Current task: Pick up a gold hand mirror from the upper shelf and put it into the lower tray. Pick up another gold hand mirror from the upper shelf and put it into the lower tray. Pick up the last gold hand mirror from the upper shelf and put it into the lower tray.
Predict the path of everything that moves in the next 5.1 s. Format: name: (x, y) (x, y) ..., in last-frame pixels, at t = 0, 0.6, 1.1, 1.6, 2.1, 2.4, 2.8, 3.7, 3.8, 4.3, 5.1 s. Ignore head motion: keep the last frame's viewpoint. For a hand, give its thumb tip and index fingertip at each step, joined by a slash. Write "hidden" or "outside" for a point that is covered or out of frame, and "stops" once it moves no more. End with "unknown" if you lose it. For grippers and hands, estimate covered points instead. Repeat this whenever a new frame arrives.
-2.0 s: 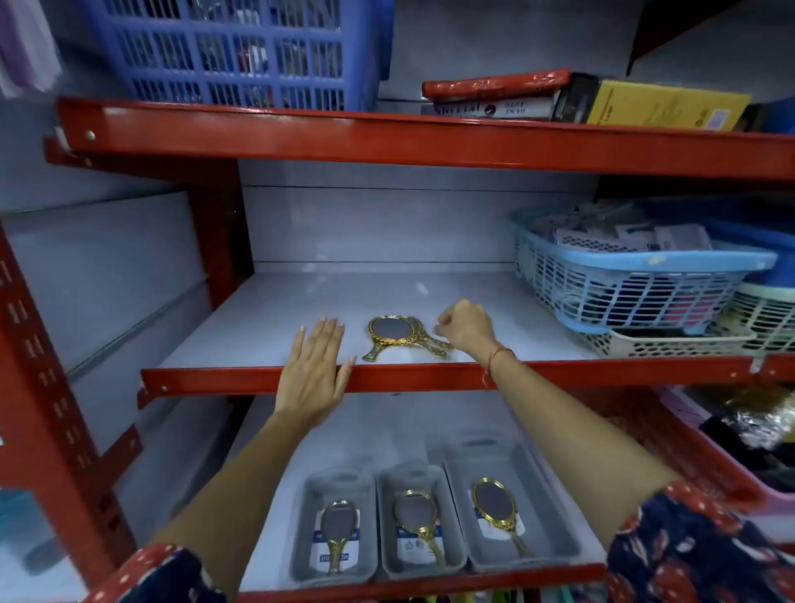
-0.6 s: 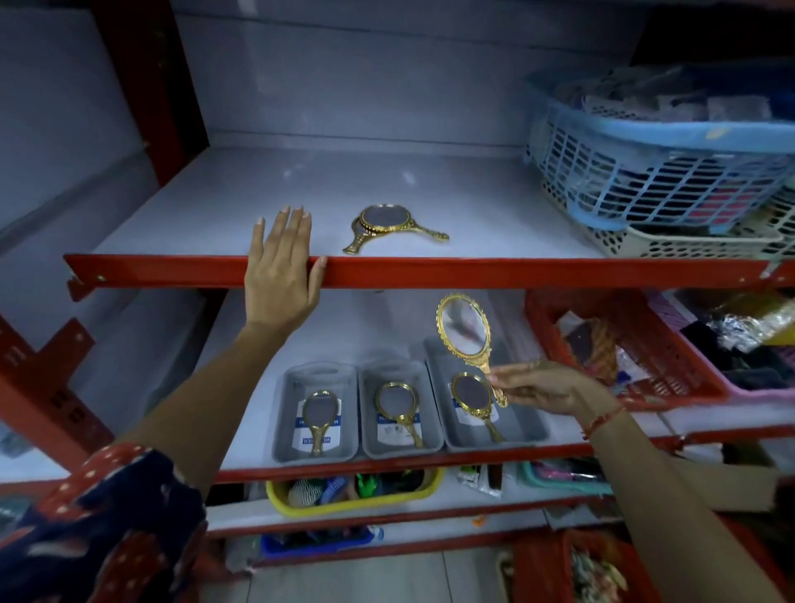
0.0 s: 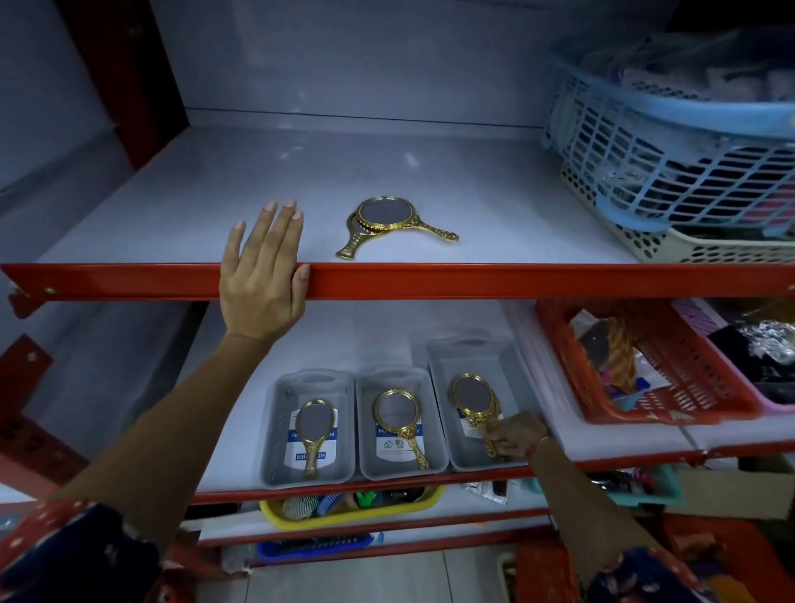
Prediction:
round gold hand mirror: (395, 215) (395, 215) (393, 214) (404, 199) (397, 351) (392, 397) (391, 417) stops
small plain oval gold hand mirror: (356, 236) (356, 236) (356, 236) (356, 236) (356, 236) (356, 236) (356, 236) (349, 232) (341, 240) (388, 226) (388, 206)
left hand: (300, 255)/(290, 205) (295, 252)/(289, 208) (296, 251)/(291, 209) (297, 252)/(291, 210) (297, 252)/(293, 210) (298, 252)/(293, 208) (298, 252)/(293, 208) (294, 251)/(291, 209) (295, 252)/(292, 209) (296, 252)/(292, 210) (294, 256)/(296, 228)
right hand: (479, 438)/(490, 438) (452, 283)/(452, 279) (410, 227)/(433, 221) (424, 224)/(418, 225) (437, 390)/(426, 382) (405, 424)/(404, 421) (394, 442)/(407, 438) (365, 219)/(348, 216) (350, 225)/(333, 225) (428, 247)/(430, 234) (422, 247)/(408, 234)

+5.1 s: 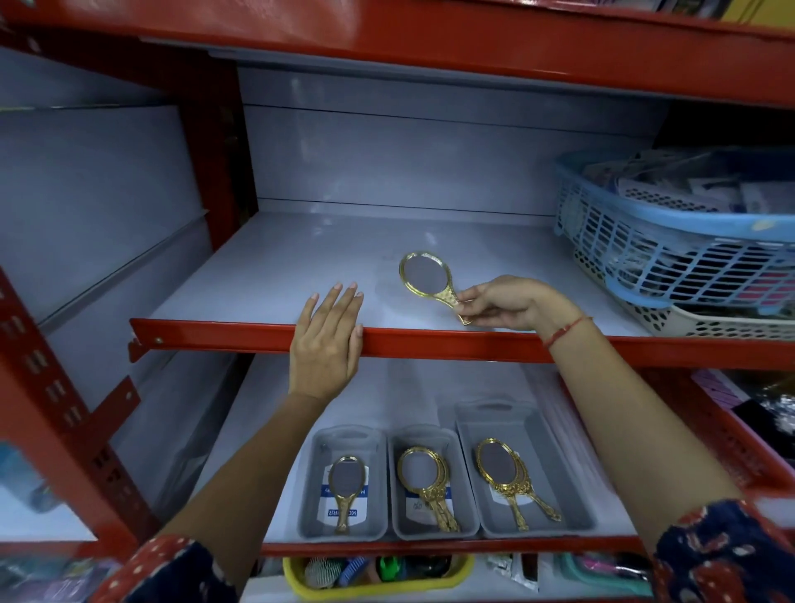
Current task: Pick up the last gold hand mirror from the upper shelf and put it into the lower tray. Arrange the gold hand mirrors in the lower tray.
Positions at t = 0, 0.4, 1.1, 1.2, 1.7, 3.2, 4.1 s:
small plain oval gold hand mirror: (431, 281) (380, 340) (344, 482) stops
left hand: (354, 319)/(354, 297) (326, 395)/(330, 351) (306, 444)/(350, 461) (309, 448)/(346, 462) (316, 461)/(343, 487) (406, 456)/(420, 473) (404, 457)/(418, 479)
right hand: (458, 315)/(446, 303) (406, 396)/(393, 373) (357, 497)/(357, 499) (354, 495)/(354, 503) (360, 497)/(358, 508) (421, 474)/(420, 476) (429, 487)/(424, 493)

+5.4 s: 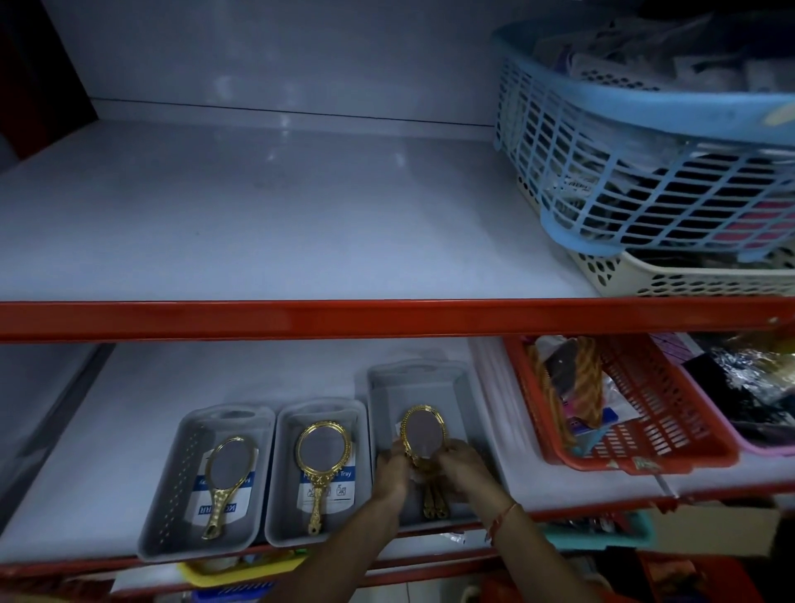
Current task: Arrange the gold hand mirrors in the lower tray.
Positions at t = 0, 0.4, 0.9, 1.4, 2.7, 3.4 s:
left hand: (395, 439)/(410, 453) (392, 438)/(409, 449) (391, 428)/(407, 441) (395, 428)/(411, 440) (418, 437)/(407, 454) (367, 463)/(398, 484)
right hand: (431, 454)/(431, 452) (435, 455)/(429, 448) (434, 452)/(429, 451) (436, 461)/(431, 454) (439, 474)/(441, 451) (440, 464)/(428, 464)

